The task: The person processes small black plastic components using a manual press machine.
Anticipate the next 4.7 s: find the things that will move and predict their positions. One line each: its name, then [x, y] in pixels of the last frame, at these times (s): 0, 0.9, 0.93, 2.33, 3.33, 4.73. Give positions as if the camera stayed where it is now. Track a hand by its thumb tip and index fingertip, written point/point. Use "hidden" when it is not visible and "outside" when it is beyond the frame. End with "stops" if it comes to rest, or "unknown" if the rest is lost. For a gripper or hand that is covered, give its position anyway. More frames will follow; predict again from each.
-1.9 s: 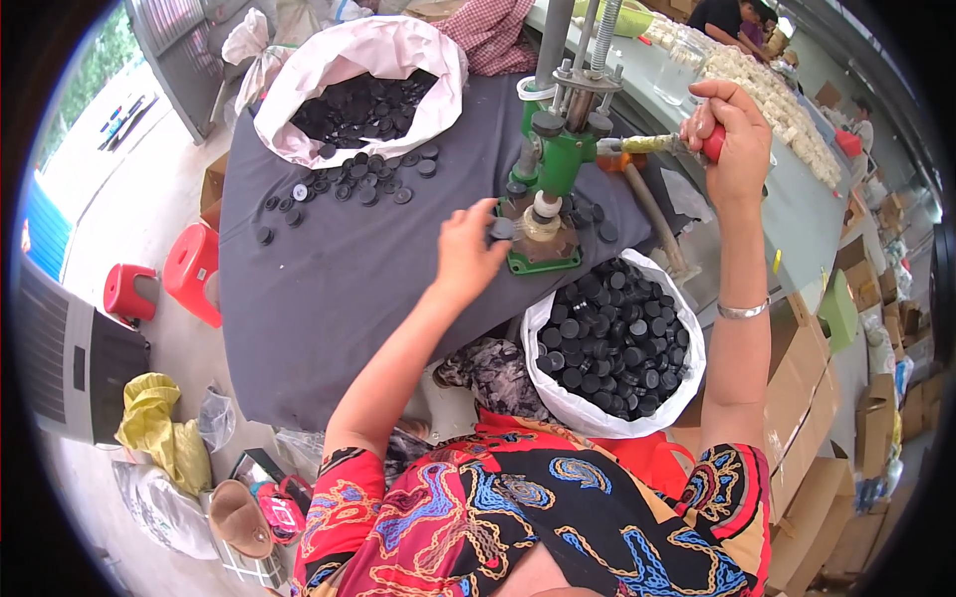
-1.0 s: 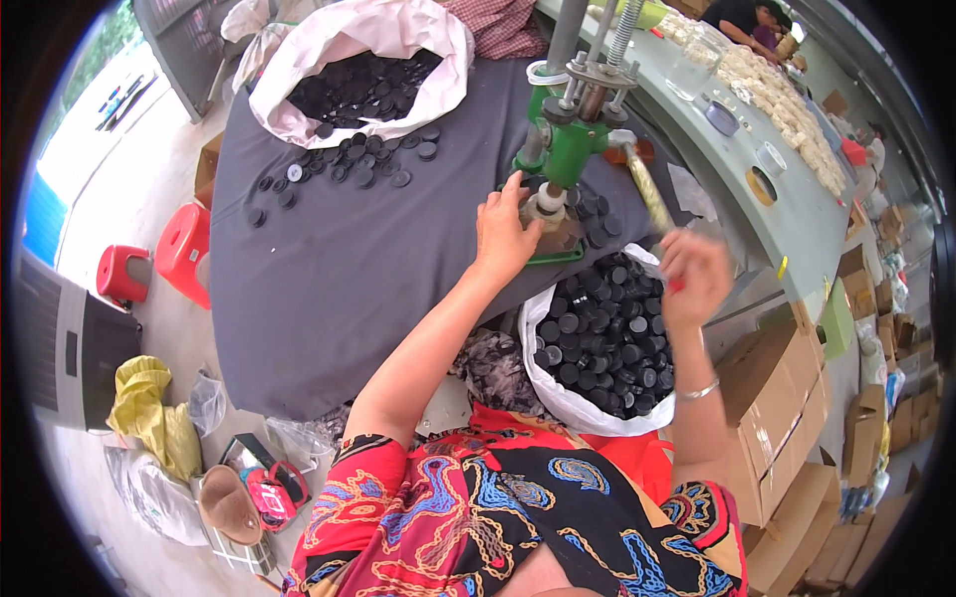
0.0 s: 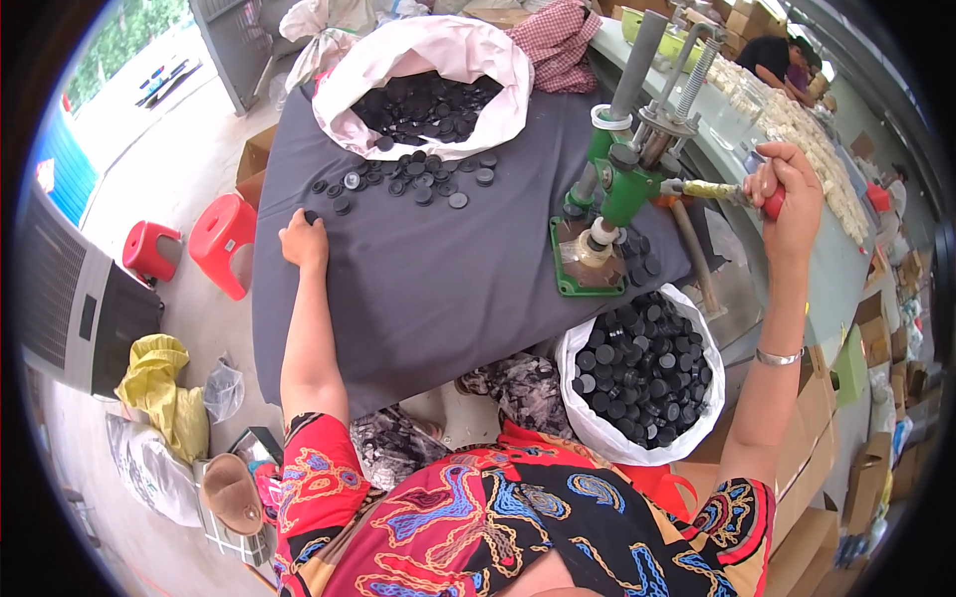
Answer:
press lever with red ball knob: [714, 191] [717, 190] [718, 190] [711, 190] [715, 187] [702, 226]
black plastic cap: [311, 216] [595, 244] [596, 245] hidden hidden hidden
black plastic cap: hidden hidden hidden [414, 196] [588, 247] hidden
left hand: [318, 222]/[300, 211] [587, 254]/[577, 204] [588, 254]/[577, 204] [422, 205]/[406, 183] [586, 260]/[580, 217] [504, 230]/[499, 198]
right hand: [777, 160]/[759, 148] [773, 158]/[755, 143] [773, 158]/[755, 142] [762, 163]/[746, 149] [770, 153]/[751, 135] [754, 250]/[740, 240]

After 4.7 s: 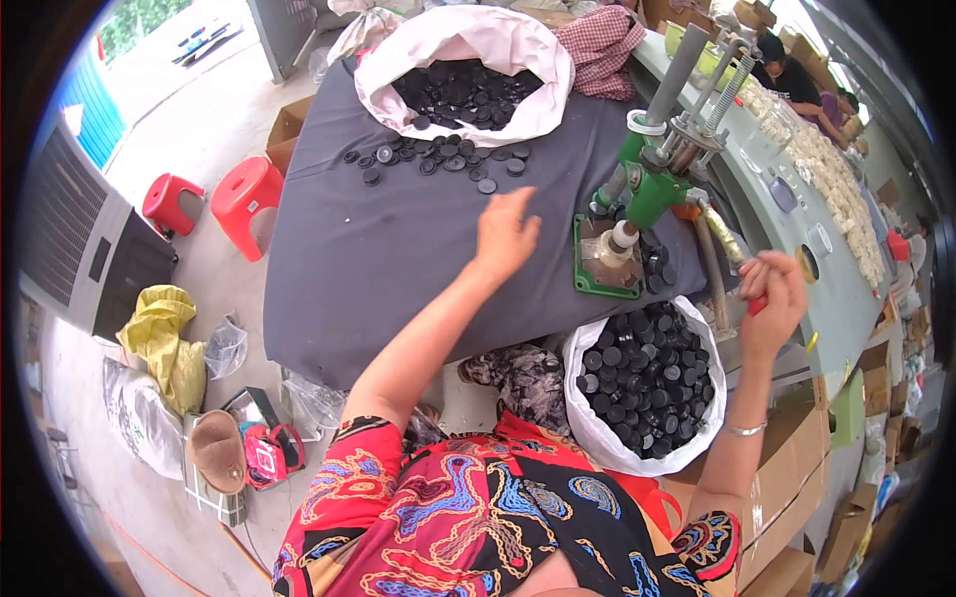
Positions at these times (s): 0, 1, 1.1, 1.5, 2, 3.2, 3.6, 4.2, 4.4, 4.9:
press lever with red ball knob: [724, 239] [740, 199] [737, 196] [742, 197] [737, 217] [738, 197] stops
black plastic cap: [370, 176] [483, 214] [544, 243] [613, 247] [616, 246] hidden hidden hidden hidden hidden
black plastic cap: [515, 166] [515, 166] [515, 166] [515, 166] [515, 166] [515, 166] [515, 166] [521, 166] [522, 169] [605, 247]
left hand: [531, 221]/[530, 189] [498, 221]/[487, 182] [553, 253]/[551, 208] [608, 263]/[607, 216] [618, 253]/[606, 205] [390, 166]/[390, 141] [439, 179]/[441, 166] [525, 181]/[519, 168] [523, 183]/[516, 165] [601, 262]/[603, 226]
right hand: [772, 268]/[760, 256] [801, 167]/[782, 150] [799, 164]/[780, 147] [798, 165]/[781, 147] [792, 213]/[778, 198] [801, 162]/[783, 148] [804, 162]/[785, 148] [803, 165]/[787, 151] [799, 166]/[784, 151] [797, 162]/[779, 143]

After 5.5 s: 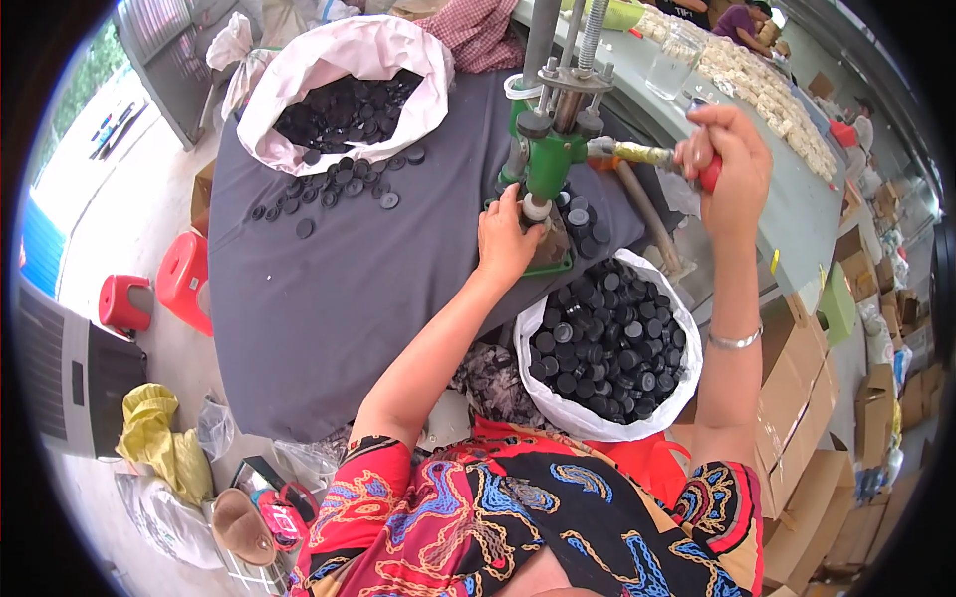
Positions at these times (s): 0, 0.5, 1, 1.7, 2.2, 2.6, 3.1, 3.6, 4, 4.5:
press lever with red ball knob: [648, 155] [632, 192] [637, 131] [642, 128] [647, 132] [646, 160] [638, 203] [636, 101] stops
black plastic cap: [414, 154] [414, 154] [413, 150] [454, 199] [530, 223] [530, 218] hidden hidden hidden hidden
left hand: [539, 229]/[518, 185] [462, 208]/[453, 178] [425, 163]/[421, 151] [466, 209]/[451, 178] [535, 233]/[515, 186] [540, 227]/[510, 182] [487, 200]/[489, 184] [489, 164]/[494, 179] [497, 166]/[505, 189] [525, 161]/[546, 179]
right hand: [713, 133]/[689, 119] [693, 226]/[674, 221] [712, 86]/[688, 75] [704, 81]/[679, 67] [703, 83]/[675, 65] [712, 151]/[687, 136] [679, 245]/[665, 238] [691, 56]/[660, 37] [573, 159]/[562, 166] [575, 202]/[564, 204]

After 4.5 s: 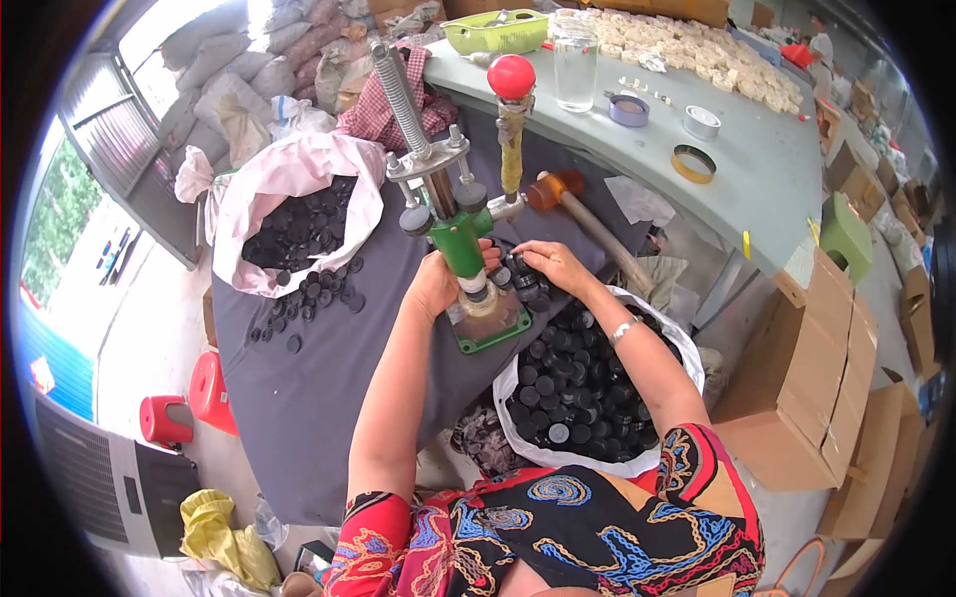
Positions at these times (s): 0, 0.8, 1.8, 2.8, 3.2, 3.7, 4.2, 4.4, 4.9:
small heap of black plastic caps: [523, 276] [508, 268] [555, 356] hidden hidden hidden hidden hidden hidden
left hand: [460, 234]/[488, 242] [406, 324]/[413, 322] [413, 322]/[415, 315] [413, 326]/[415, 318] [411, 329]/[410, 320] [554, 463]/[556, 438] [550, 466]/[535, 466] [550, 469]/[535, 468] [506, 570]/[514, 552]
right hand: [524, 254]/[517, 258] [479, 248]/[477, 241] [549, 359]/[549, 343] [601, 329]/[598, 309] [608, 379]/[607, 359] [594, 387]/[596, 365] [573, 419]/[581, 400] [567, 433]/[571, 414] [558, 414]/[567, 396]

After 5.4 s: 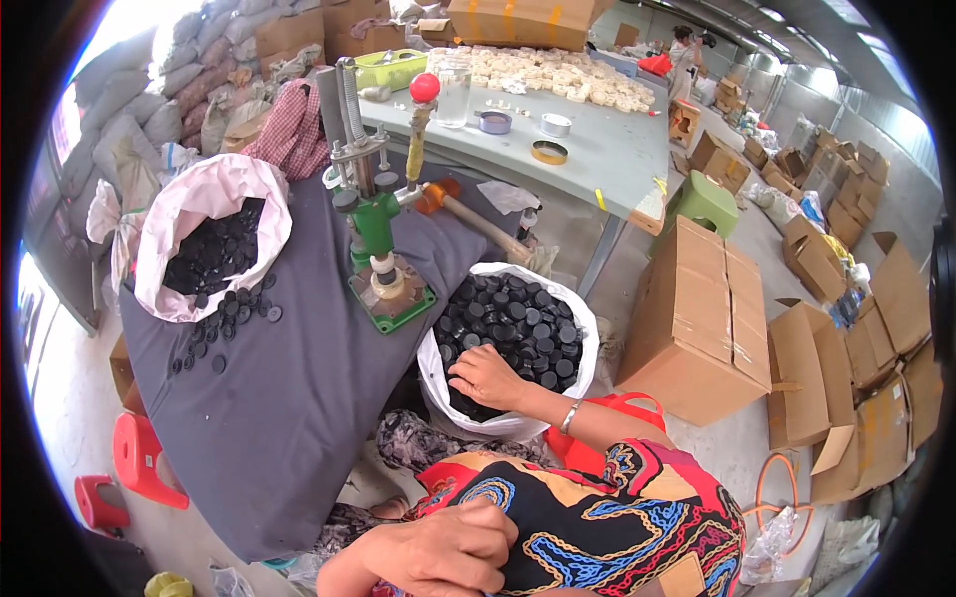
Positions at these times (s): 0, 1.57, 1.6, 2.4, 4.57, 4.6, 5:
bunch of black plastic caps: [227, 319] [227, 319] [227, 319] [227, 319] [245, 341] [245, 342] [251, 335]
left hand: outside/[496, 591] [517, 563]/[499, 548] [511, 565]/[500, 548] [425, 573]/[421, 557] [215, 315]/[209, 303] [215, 313]/[209, 300] [232, 329]/[232, 319]
right hand: [453, 385]/[455, 376] [453, 362]/[451, 357] [452, 360]/[449, 355] [400, 359]/[395, 355] [258, 304]/[254, 284] [257, 306]/[253, 287] [259, 301]/[259, 300]

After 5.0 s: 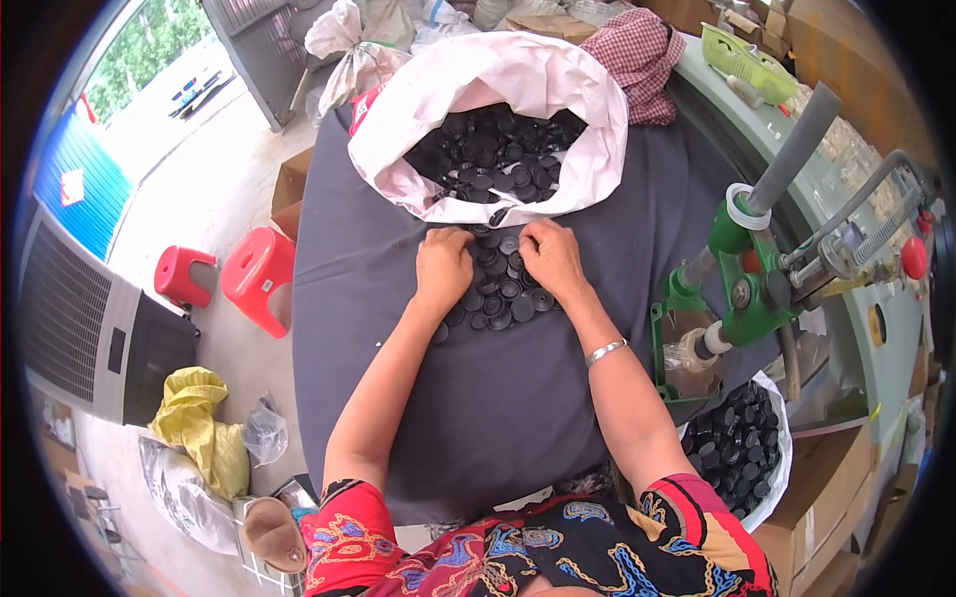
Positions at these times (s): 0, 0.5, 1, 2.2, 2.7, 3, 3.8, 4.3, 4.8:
bunch of black plastic caps: [494, 285] [507, 313] [503, 308] [503, 308] [503, 308] [503, 308] [483, 343] [467, 337] [466, 344]
handful of black plastic caps: hidden hidden [447, 170] [484, 159] [501, 196] [479, 243] [445, 261] [452, 255] [450, 271]
left hand: [466, 250]/[472, 239] [493, 288]/[500, 265] [449, 149]/[424, 129] [517, 158]/[507, 140] [523, 202]/[519, 196] [514, 254]/[513, 233] [484, 322]/[491, 283] [492, 294]/[484, 248] [496, 341]/[486, 286]
right hand: [521, 243]/[521, 239] [519, 260]/[514, 258] [519, 245]/[522, 248] [544, 219]/[544, 219] [561, 208]/[557, 210] [533, 219]/[534, 219] [481, 260]/[484, 256] [495, 241]/[499, 242] [494, 256]/[497, 255]

